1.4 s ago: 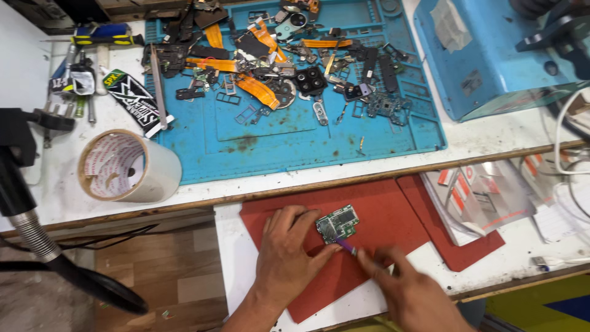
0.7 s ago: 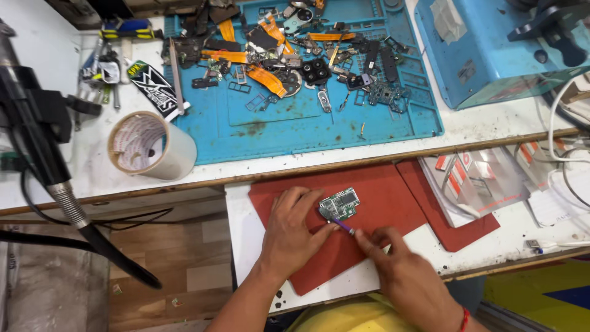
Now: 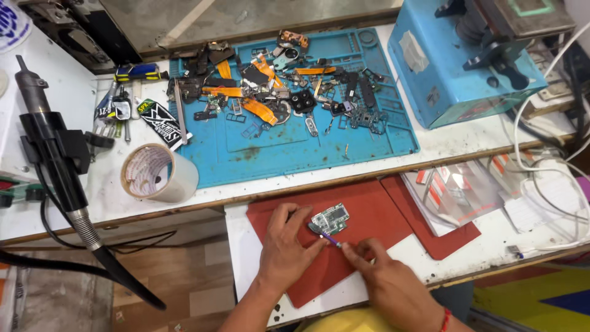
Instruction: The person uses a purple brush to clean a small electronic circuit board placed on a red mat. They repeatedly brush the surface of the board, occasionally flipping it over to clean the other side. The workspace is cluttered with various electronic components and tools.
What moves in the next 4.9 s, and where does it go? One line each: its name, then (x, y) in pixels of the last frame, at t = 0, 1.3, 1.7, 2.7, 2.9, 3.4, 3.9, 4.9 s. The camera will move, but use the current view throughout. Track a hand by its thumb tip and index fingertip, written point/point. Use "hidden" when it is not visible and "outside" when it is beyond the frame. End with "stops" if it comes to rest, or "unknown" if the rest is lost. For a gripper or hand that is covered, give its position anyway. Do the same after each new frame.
purple brush: (331, 240) (338, 243) (346, 218) (340, 243) (338, 243) (336, 236) (345, 211) (328, 234)
left hand: (327, 243)/(311, 207) (327, 242)/(310, 211) (329, 243)/(310, 213) (330, 241)/(313, 217) (328, 242)/(312, 218) (330, 242)/(311, 224) (330, 243)/(310, 211) (328, 240)/(311, 215)
right hand: (372, 274)/(341, 242) (377, 286)/(349, 248) (383, 263)/(362, 224) (380, 283)/(354, 245) (379, 284)/(351, 246) (373, 272)/(346, 232) (378, 249)/(359, 215) (369, 269)/(338, 235)

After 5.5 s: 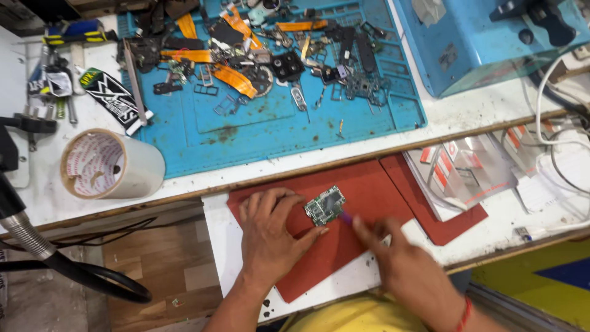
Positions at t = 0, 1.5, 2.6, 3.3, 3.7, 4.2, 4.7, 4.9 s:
purple brush: (345, 216) (336, 216) (336, 218) (334, 214) (333, 219) (338, 197) (347, 206) (340, 198)
right hand: (387, 258)/(356, 215) (378, 252)/(344, 213) (384, 253)/(347, 218) (375, 250)/(344, 212) (374, 258)/(342, 218) (382, 241)/(354, 199) (384, 245)/(359, 205) (380, 248)/(354, 201)

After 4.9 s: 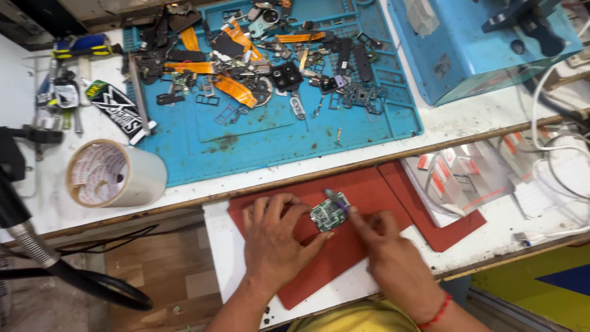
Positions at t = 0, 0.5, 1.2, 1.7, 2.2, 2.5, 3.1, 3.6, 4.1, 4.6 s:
purple brush: (340, 204) (338, 215) (335, 226) (330, 228) (326, 214) (335, 218) (337, 226) (337, 212) (348, 209) (337, 221)
small green circuit board: (329, 213) (332, 210) (334, 211) (333, 213) (321, 230) (321, 230) (335, 214) stops
left hand: (325, 238)/(306, 213) (328, 237)/(307, 212) (329, 236)/(308, 211) (330, 238)/(311, 210) outside outside/(341, 325) (335, 242)/(319, 208) (329, 236)/(311, 209) (329, 236)/(311, 211) (330, 237)/(310, 205)
right hand: (381, 254)/(354, 207) (378, 254)/(347, 210) (375, 263)/(340, 225) (376, 263)/(342, 230) (361, 249)/(338, 222) (369, 249)/(347, 224) (378, 262)/(344, 229) (380, 247)/(347, 213) (382, 248)/(358, 213) (382, 254)/(345, 223)

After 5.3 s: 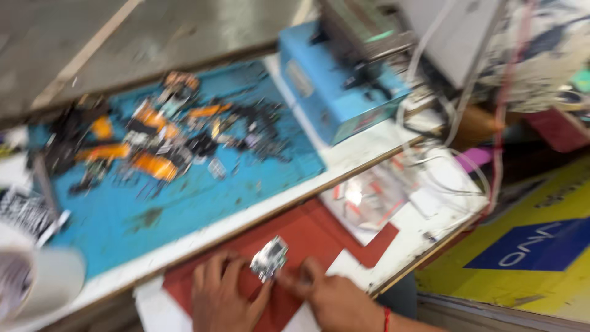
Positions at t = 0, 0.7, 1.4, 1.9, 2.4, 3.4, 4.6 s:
purple brush: (272, 274) (266, 281) (259, 281) (262, 283) (270, 252) (273, 255) (261, 282)
small green circuit board: (269, 258) (270, 260) (259, 269) stops
left hand: (267, 283)/(246, 258) (265, 283)/(244, 257) (257, 292)/(233, 276) (255, 290)/(230, 271) (259, 295)/(231, 264) (259, 293)/(237, 271) (258, 291)/(232, 265)
right hand: (314, 296)/(276, 272) (311, 299)/(274, 279) (301, 298)/(264, 277) (308, 303)/(267, 278) (309, 270)/(278, 248) (314, 284)/(281, 254) (309, 299)/(267, 277)

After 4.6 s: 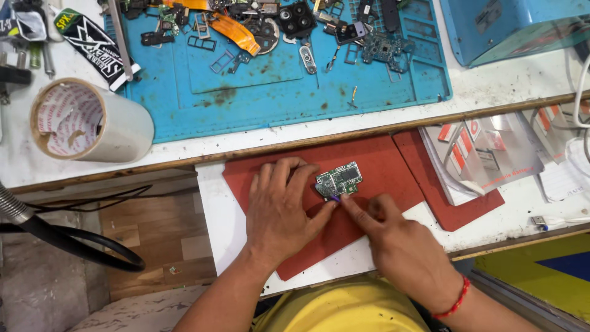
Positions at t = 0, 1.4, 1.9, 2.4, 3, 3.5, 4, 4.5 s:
purple brush: (335, 196) (337, 209) (319, 172) (323, 187) (327, 193) (322, 193) (325, 195) (324, 203)
left hand: (333, 205)/(313, 169) (325, 227)/(334, 223) (309, 206)/(308, 191) (304, 209)/(313, 193) (304, 236)/(309, 199) (301, 226)/(309, 196) (299, 233)/(307, 207) (299, 239)/(307, 206)
right hand: (382, 232)/(344, 194) (353, 194)/(341, 181) (351, 193)/(348, 159) (351, 196)/(339, 169) (351, 187)/(341, 159) (352, 191)/(342, 157) (351, 192)/(340, 160) (349, 193)/(338, 161)

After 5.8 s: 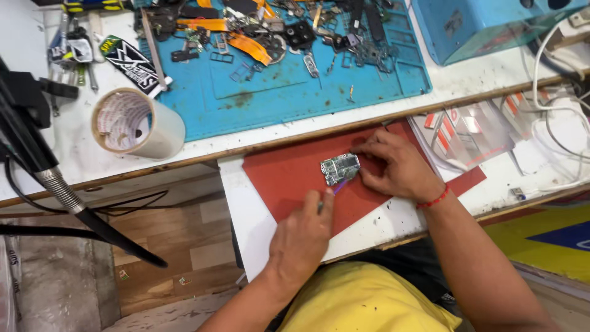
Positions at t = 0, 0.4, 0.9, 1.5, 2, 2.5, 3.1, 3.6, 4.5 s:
purple brush: (338, 187) (323, 178) (319, 175) (338, 189) (326, 183) (318, 180) (318, 184) (315, 173) (312, 173)
left hand: (315, 215)/(322, 188) (308, 209)/(317, 184) (311, 212)/(316, 187) (323, 219)/(321, 190) (302, 212)/(308, 184) (304, 212)/(307, 184) (309, 215)/(313, 191) (305, 211)/(310, 186) (305, 210)/(310, 185)
right hand: (364, 172)/(355, 150) (365, 177)/(355, 155) (359, 171)/(353, 152) (358, 173)/(349, 155) (355, 177)/(347, 152) (357, 178)/(347, 153) (359, 174)/(346, 159) (358, 174)/(346, 156) (358, 171)/(346, 153)

